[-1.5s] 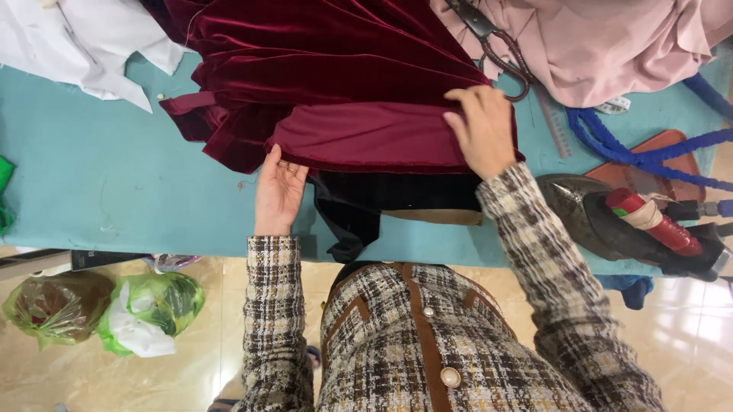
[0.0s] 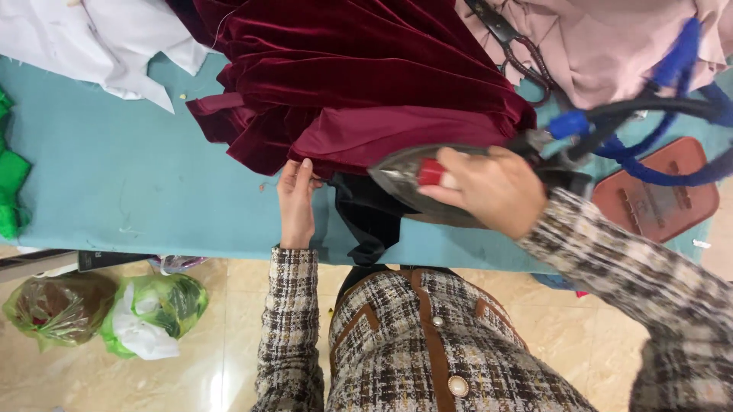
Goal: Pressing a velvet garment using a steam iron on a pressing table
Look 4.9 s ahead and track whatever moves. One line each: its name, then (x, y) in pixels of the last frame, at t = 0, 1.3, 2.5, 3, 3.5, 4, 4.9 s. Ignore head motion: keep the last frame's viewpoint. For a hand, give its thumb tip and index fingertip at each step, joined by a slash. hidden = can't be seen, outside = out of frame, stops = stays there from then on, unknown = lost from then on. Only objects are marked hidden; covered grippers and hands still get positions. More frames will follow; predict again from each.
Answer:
burgundy velvet garment: (355, 89) (355, 89) (370, 77) (353, 71) (332, 74) (326, 62) (360, 66)
steam iron with red handle: (470, 185) (520, 195) (684, 234) stops
left hand: (308, 162)/(312, 156) (264, 175)/(290, 163) (447, 207)/(445, 168) (449, 147)/(444, 141) (290, 97)/(295, 110) (241, 76)/(246, 88) (309, 129)/(294, 107)
right hand: (422, 194)/(449, 172) (469, 200)/(491, 177) (539, 163)/(540, 158) (526, 60)/(520, 60) (439, 107)/(451, 115) (405, 123)/(381, 86) (565, 10)/(562, 12)

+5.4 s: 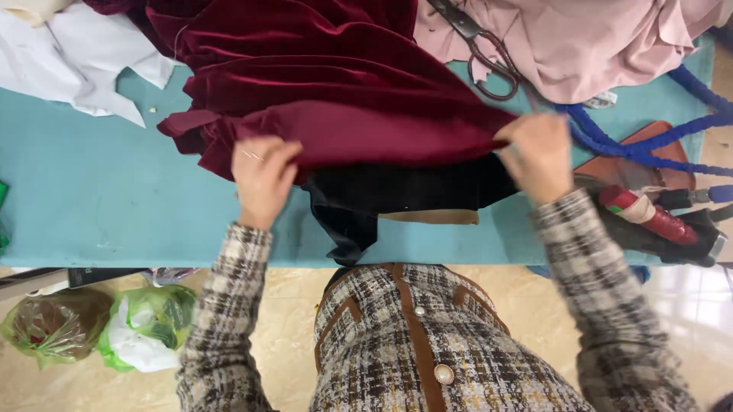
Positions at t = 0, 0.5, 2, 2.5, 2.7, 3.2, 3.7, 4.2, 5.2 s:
burgundy velvet garment: (326, 89) (323, 101) (325, 109) stops
steam iron with red handle: (641, 223) (641, 223) (641, 223) (641, 223) (611, 215) (459, 209) (455, 197) (452, 212) (586, 201)
left hand: (288, 155)/(296, 143) (288, 174)/(296, 172) (298, 202)/(308, 186) (375, 222)/(362, 180) (314, 207)/(295, 176) (286, 192)/(278, 178) (286, 190)/(285, 183) (281, 193)/(284, 186) (381, 225)/(370, 184)
right hand: (505, 137)/(497, 131) (483, 161)/(476, 156) (483, 172)/(481, 162) (567, 195)/(598, 160) (601, 214)/(613, 187) (458, 217)/(465, 199) (436, 212)/(456, 185) (449, 220)/(474, 200) (582, 202)/(601, 191)

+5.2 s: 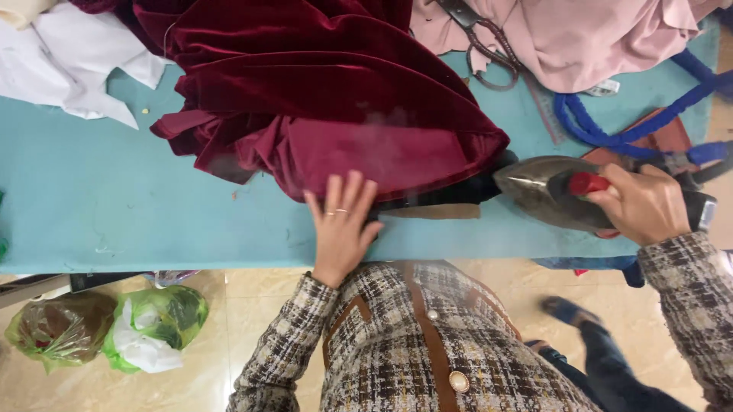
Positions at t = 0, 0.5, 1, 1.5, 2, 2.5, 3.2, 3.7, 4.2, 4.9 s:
burgundy velvet garment: (321, 101) (321, 101) (321, 99) (332, 90) (300, 92) (278, 57) (337, 63) (355, 71) (352, 86) (345, 86)
steam iron with red handle: (596, 199) (658, 207) stops
left hand: (381, 223)/(368, 182) (406, 225)/(402, 189) (407, 235)/(410, 214) (370, 180)/(438, 134) (334, 170)/(345, 154) (156, 114)/(183, 86) (281, 125)/(305, 105) (279, 137)/(299, 117) (262, 163)/(272, 145) (280, 192)/(254, 184)
right hand: (587, 194)/(607, 182) (602, 164)/(621, 148) (446, 107)/(456, 104) outside (406, 104)/(410, 88) outside (481, 125)/(476, 99) (560, 109)/(556, 103) (543, 150)/(543, 139) (500, 145)/(501, 136)

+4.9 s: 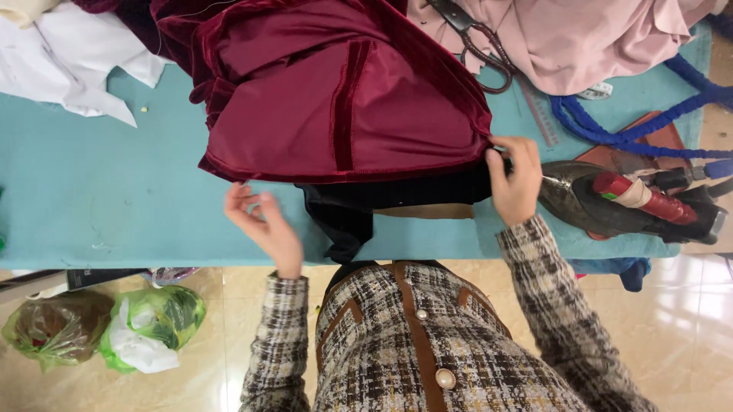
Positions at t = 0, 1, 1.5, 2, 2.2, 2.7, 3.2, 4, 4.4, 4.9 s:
steam iron with red handle: (628, 206) (628, 206) (628, 206) (620, 197) (610, 199) (437, 202) (484, 195) (395, 188) (552, 207) (625, 204)
left hand: (272, 192)/(246, 184) (430, 197)/(419, 154) (438, 203)/(432, 161) (387, 201)/(368, 160) (356, 200)/(333, 164) (339, 207)/(314, 171) (322, 210)/(294, 177) (304, 215)/(274, 183) (378, 208)/(362, 168) (385, 207)/(373, 169)
right hand: (489, 149)/(490, 140) (498, 101)/(514, 91) (520, 144)/(558, 101) (586, 204)/(611, 165) (601, 207)/(609, 172) (445, 202)/(471, 183) (488, 197)/(516, 177) (375, 189)/(400, 161) (544, 200)/(568, 182) (616, 172)/(638, 168)

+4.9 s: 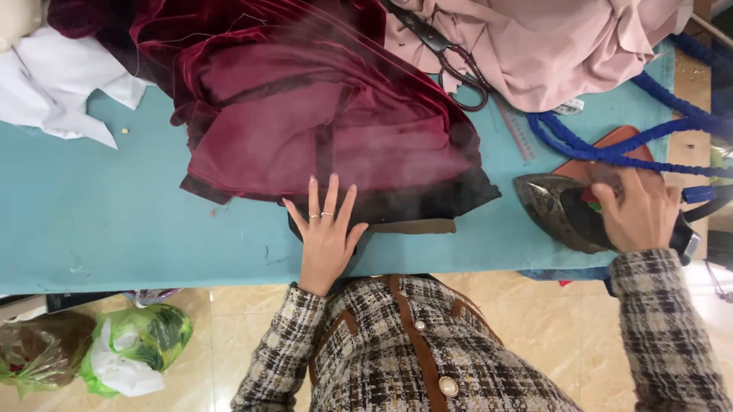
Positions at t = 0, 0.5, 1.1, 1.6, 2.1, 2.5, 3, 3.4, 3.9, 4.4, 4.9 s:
burgundy velvet garment: (312, 101) (311, 99) (306, 107) (272, 117) (271, 117) (311, 77) (320, 104) (320, 104) (317, 108) (304, 105) (304, 105)
steam iron with red handle: (598, 215) (608, 222) (608, 222) (608, 222) (608, 222) (608, 222) (608, 222) (608, 222) (608, 222) (596, 218) (552, 227)
left hand: (368, 222)/(355, 186) (392, 240)/(397, 220) (295, 178)/(339, 152) (226, 213)/(269, 182) (229, 202)/(272, 183) (173, 149)/(210, 114) (284, 172)/(281, 157) (295, 176)/(283, 162) (295, 188)/(272, 171) (274, 213)/(272, 204) (247, 221)/(243, 209)
right hand: (589, 184)/(610, 179) (473, 147)/(475, 140) (521, 114)/(458, 112) (376, 167)/(372, 136) (347, 157)/(351, 141) (551, 10)/outside (485, 148)/(491, 130) (510, 135)/(533, 116) (478, 167)/(490, 147) (577, 210)/(589, 183) (550, 216)/(559, 191)

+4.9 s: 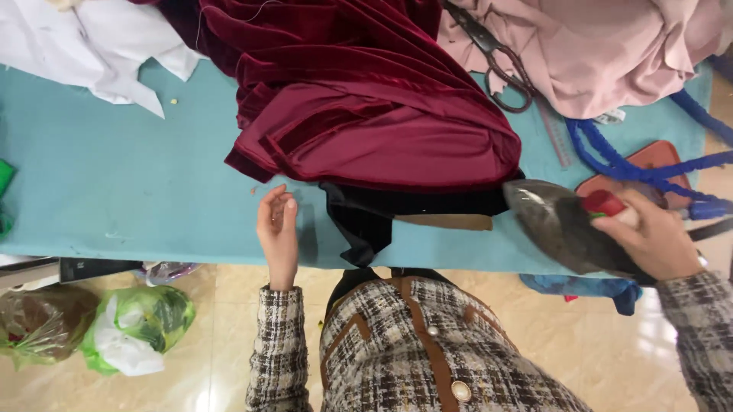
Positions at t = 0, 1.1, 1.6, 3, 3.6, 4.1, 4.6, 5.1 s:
burgundy velvet garment: (357, 94) (357, 94) (357, 94) (357, 94) (381, 76) (409, 67) (370, 91) (365, 97)
steam iron with red handle: (596, 231) (552, 214) (473, 191) (606, 215) stops
left hand: (290, 200)/(286, 188) (298, 195)/(296, 184) (320, 207)/(314, 193) (438, 237)/(439, 208) (463, 189)/(504, 196) (302, 103)/(340, 75) (339, 147)/(325, 134) (340, 166)/(317, 147)
right hand: (593, 221)/(602, 197) (520, 220)/(550, 204) (419, 201)/(446, 175) (473, 112)/(478, 83) (532, 20)/(525, 28) (706, 41)/(679, 27) (533, 145)/(526, 142) (516, 153)/(537, 138)

